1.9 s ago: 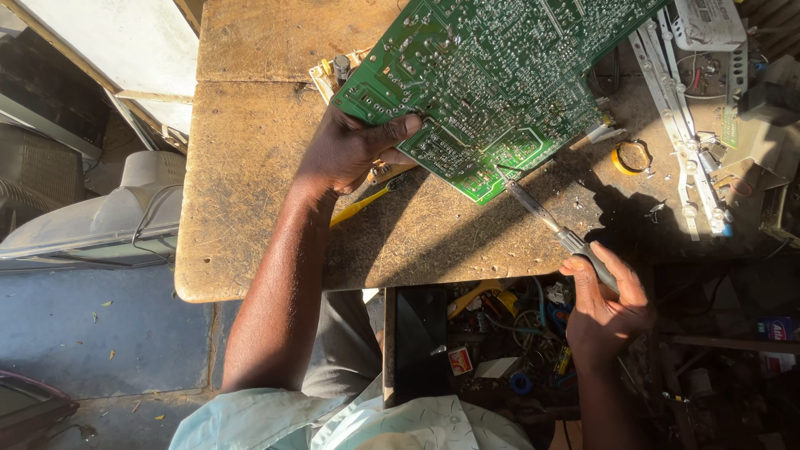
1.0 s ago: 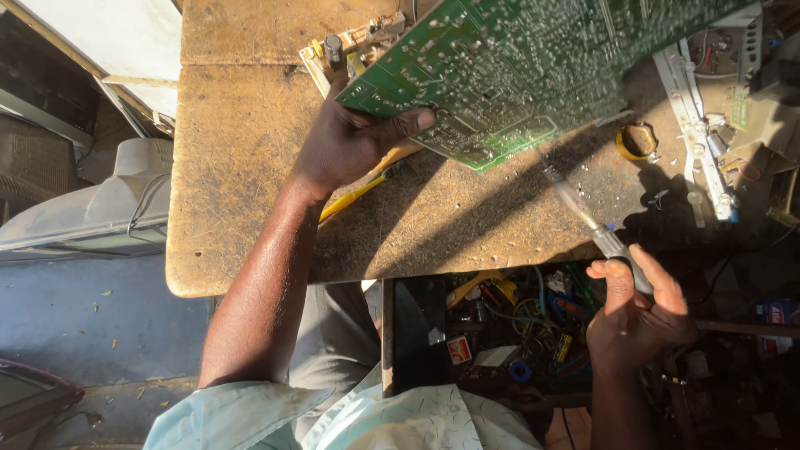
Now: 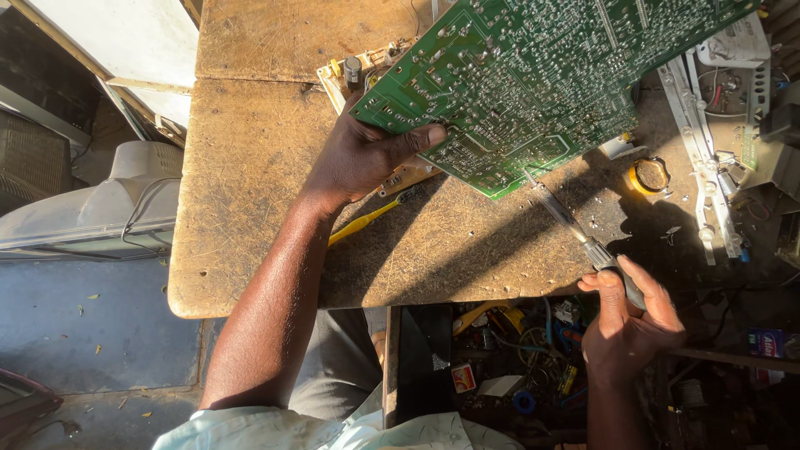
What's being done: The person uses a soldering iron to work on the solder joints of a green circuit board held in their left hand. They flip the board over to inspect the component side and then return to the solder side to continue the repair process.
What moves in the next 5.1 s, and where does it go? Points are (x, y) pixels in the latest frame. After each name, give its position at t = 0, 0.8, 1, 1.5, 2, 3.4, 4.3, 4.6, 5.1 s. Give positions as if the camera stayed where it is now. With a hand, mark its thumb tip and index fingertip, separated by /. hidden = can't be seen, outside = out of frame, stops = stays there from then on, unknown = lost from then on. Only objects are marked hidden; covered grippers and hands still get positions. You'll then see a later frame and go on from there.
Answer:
green circuit board: (538, 65) (536, 64) (534, 65) (533, 63) (529, 60) (511, 59) (509, 59) (509, 59) (516, 59)
soldering iron with gray handle: (590, 245) (581, 241) (578, 241) (582, 248) (600, 273) (540, 242) stops
right hand: (609, 273)/(616, 262) (603, 268)/(614, 256) (601, 267)/(611, 255) (608, 275)/(619, 261) (616, 300)/(632, 294) (548, 274)/(552, 274) (542, 277)/(536, 279) (541, 281)/(543, 278) (551, 276)/(555, 273)

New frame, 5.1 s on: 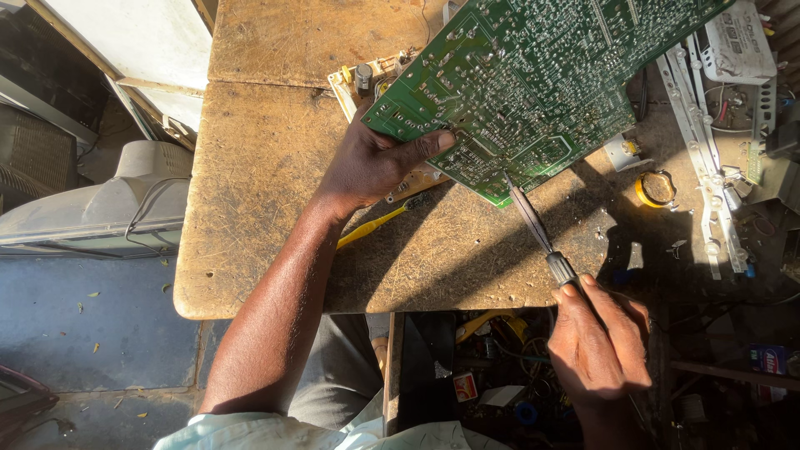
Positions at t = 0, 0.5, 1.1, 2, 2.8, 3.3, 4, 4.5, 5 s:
green circuit board: (538, 71) (531, 90) (533, 78) stops
soldering iron with gray handle: (552, 255) (675, 302) (616, 267) (566, 249) (576, 248) (568, 250) (572, 250) (575, 249) (585, 243)
right hand: (563, 288)/(568, 285) (674, 339)/(704, 333) (637, 303)/(658, 297) (581, 287)/(591, 287) (593, 286)/(597, 288) (579, 284)/(581, 292) (585, 284)/(586, 292) (590, 282)/(595, 285) (603, 281)/(619, 268)

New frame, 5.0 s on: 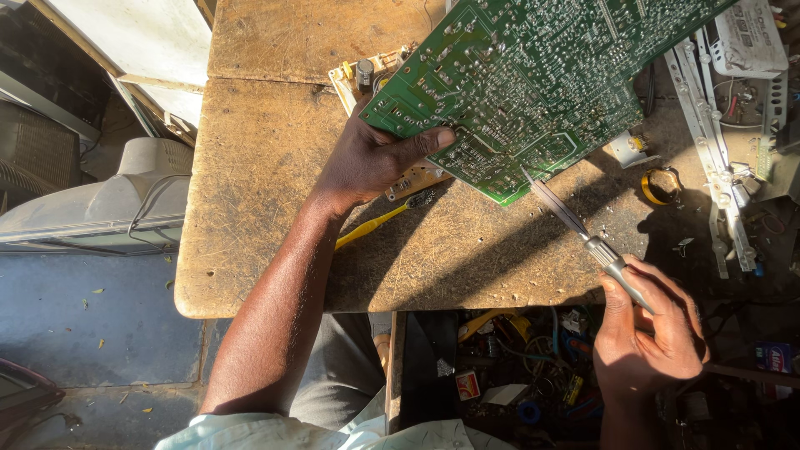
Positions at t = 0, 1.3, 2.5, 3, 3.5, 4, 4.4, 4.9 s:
soldering iron with gray handle: (590, 240) (565, 250) (550, 256) (544, 259) (544, 258) (555, 255) stops
right hand: (608, 279)/(624, 266) (581, 286)/(587, 290) (559, 293)/(563, 297) (550, 296)/(556, 299) (550, 298)/(558, 298) (568, 296)/(582, 289) stops

